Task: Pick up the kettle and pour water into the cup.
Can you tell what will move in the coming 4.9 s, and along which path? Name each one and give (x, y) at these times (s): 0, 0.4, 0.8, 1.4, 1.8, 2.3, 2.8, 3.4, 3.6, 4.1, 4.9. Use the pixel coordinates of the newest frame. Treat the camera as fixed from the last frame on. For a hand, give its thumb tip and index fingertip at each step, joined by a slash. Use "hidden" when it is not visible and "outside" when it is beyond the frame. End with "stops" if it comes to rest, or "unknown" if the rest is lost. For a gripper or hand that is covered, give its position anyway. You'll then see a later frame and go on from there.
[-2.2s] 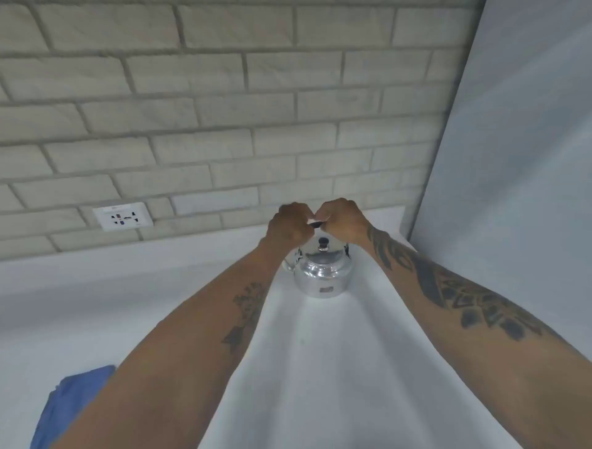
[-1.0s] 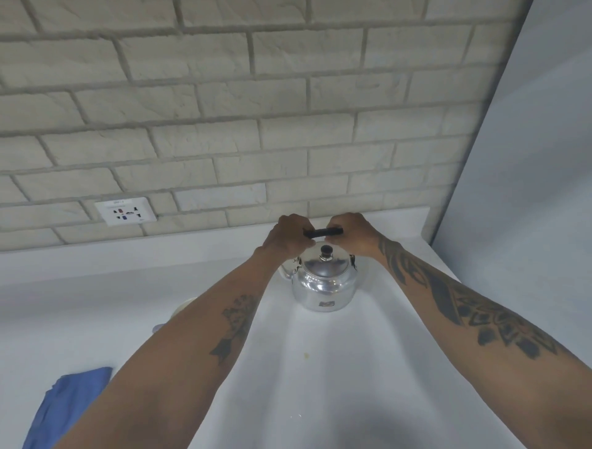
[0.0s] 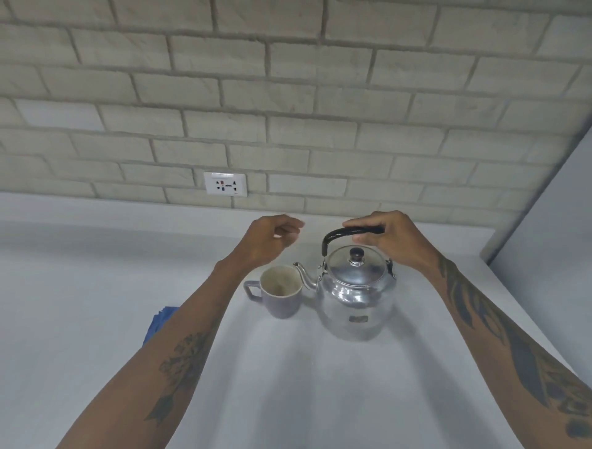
silver kettle with black handle: (356, 294) (357, 290) (364, 282) (367, 274) (370, 271) (371, 268) (372, 266) (371, 263) (371, 262) (371, 261) (363, 283)
left hand: (292, 238)/(300, 228) (244, 287)/(247, 283) (245, 284)/(250, 286) stops
right hand: (353, 240)/(345, 224) (343, 233)/(333, 216) (338, 232)/(326, 219) (327, 227)/(315, 219) (325, 225)/(314, 217) (325, 222)/(313, 216) (323, 221)/(312, 216) (320, 220)/(308, 215) (319, 219)/(307, 215) (317, 218)/(307, 213) (348, 231)/(340, 220)

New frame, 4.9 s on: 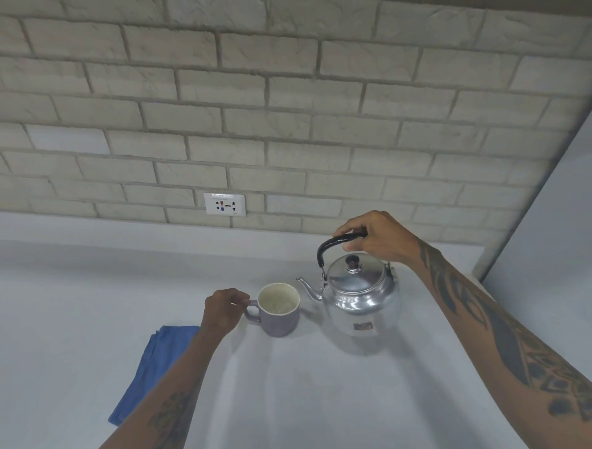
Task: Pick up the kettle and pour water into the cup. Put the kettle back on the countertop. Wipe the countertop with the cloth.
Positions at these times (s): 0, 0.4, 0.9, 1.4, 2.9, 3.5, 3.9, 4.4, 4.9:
silver kettle with black handle: (358, 300) (365, 303) (383, 298) (400, 286) (382, 280) stops
folded blue cloth: (154, 368) (154, 368) (154, 368) (154, 368) (154, 368) (154, 368) (154, 368) (182, 360) (186, 364)
left hand: (246, 302)/(247, 303) (250, 295)/(249, 286) (373, 255)/(371, 240) (394, 244)/(393, 239) (366, 246)/(373, 240) (319, 301)/(330, 295) (187, 364)/(193, 353) (149, 382)/(135, 376) (160, 382)/(130, 385)
right hand: (343, 249)/(335, 239) (361, 254)/(362, 246) (388, 249)/(389, 241) (415, 244)/(412, 234) (398, 248)/(392, 243) (365, 249)/(359, 234) (208, 290)/(198, 290) (180, 329)/(169, 331) (188, 336)/(186, 328)

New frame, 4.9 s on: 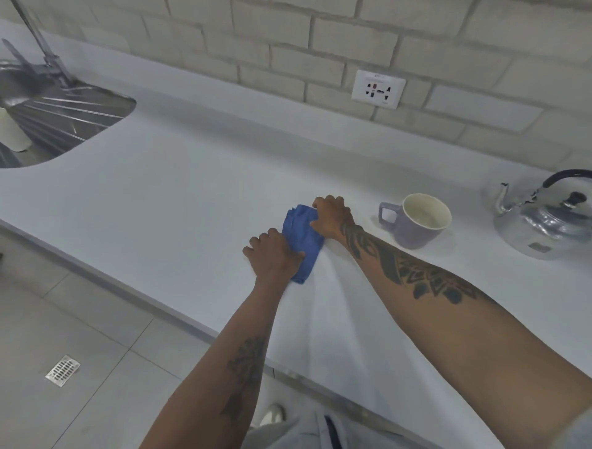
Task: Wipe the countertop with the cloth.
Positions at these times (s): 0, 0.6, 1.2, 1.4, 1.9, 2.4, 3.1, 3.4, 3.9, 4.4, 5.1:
folded blue cloth: (301, 243) (315, 237) (474, 295) (503, 317) (513, 347) (513, 339) (411, 325) (501, 318) (400, 312) (505, 289) (489, 321)
left hand: (299, 250)/(274, 244) (319, 257)/(304, 248) (487, 328)/(471, 313) (525, 359)/(504, 336) (540, 393)/(524, 374) (354, 262)/(353, 250) (351, 279)/(364, 267) (351, 278)/(365, 266) (352, 277)/(361, 263) stops
right hand: (322, 220)/(318, 212) (344, 213)/(342, 205) (528, 272)/(534, 254) (559, 298)/(557, 275) (559, 331)/(560, 308) (529, 341)/(532, 325) (426, 341)/(426, 311) (504, 315)/(523, 305) (408, 317)/(418, 292) (505, 288)/(526, 275) (490, 324)/(513, 304)

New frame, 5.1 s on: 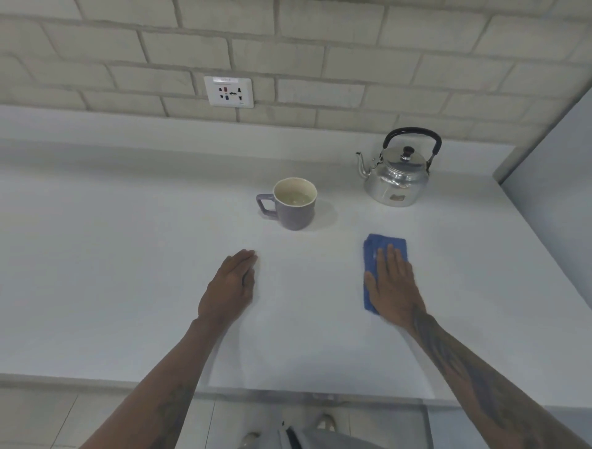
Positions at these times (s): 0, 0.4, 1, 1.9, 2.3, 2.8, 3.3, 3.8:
folded blue cloth: (385, 271) (308, 267) (358, 284) (362, 268) (363, 266) (292, 253) (187, 261) (171, 277)
left hand: (246, 272)/(253, 255) (245, 272)/(252, 255) (245, 272)/(252, 256) (361, 280)/(334, 268) (359, 284)/(339, 277) (287, 285)/(270, 279) (178, 295)/(163, 295) (152, 307)/(134, 305)
right hand: (371, 273)/(385, 250) (290, 268)/(306, 245) (342, 283)/(360, 259) (374, 241)/(373, 234) (379, 237)/(377, 239) (299, 211)/(300, 210) (193, 212)/(195, 212) (187, 237)/(188, 237)

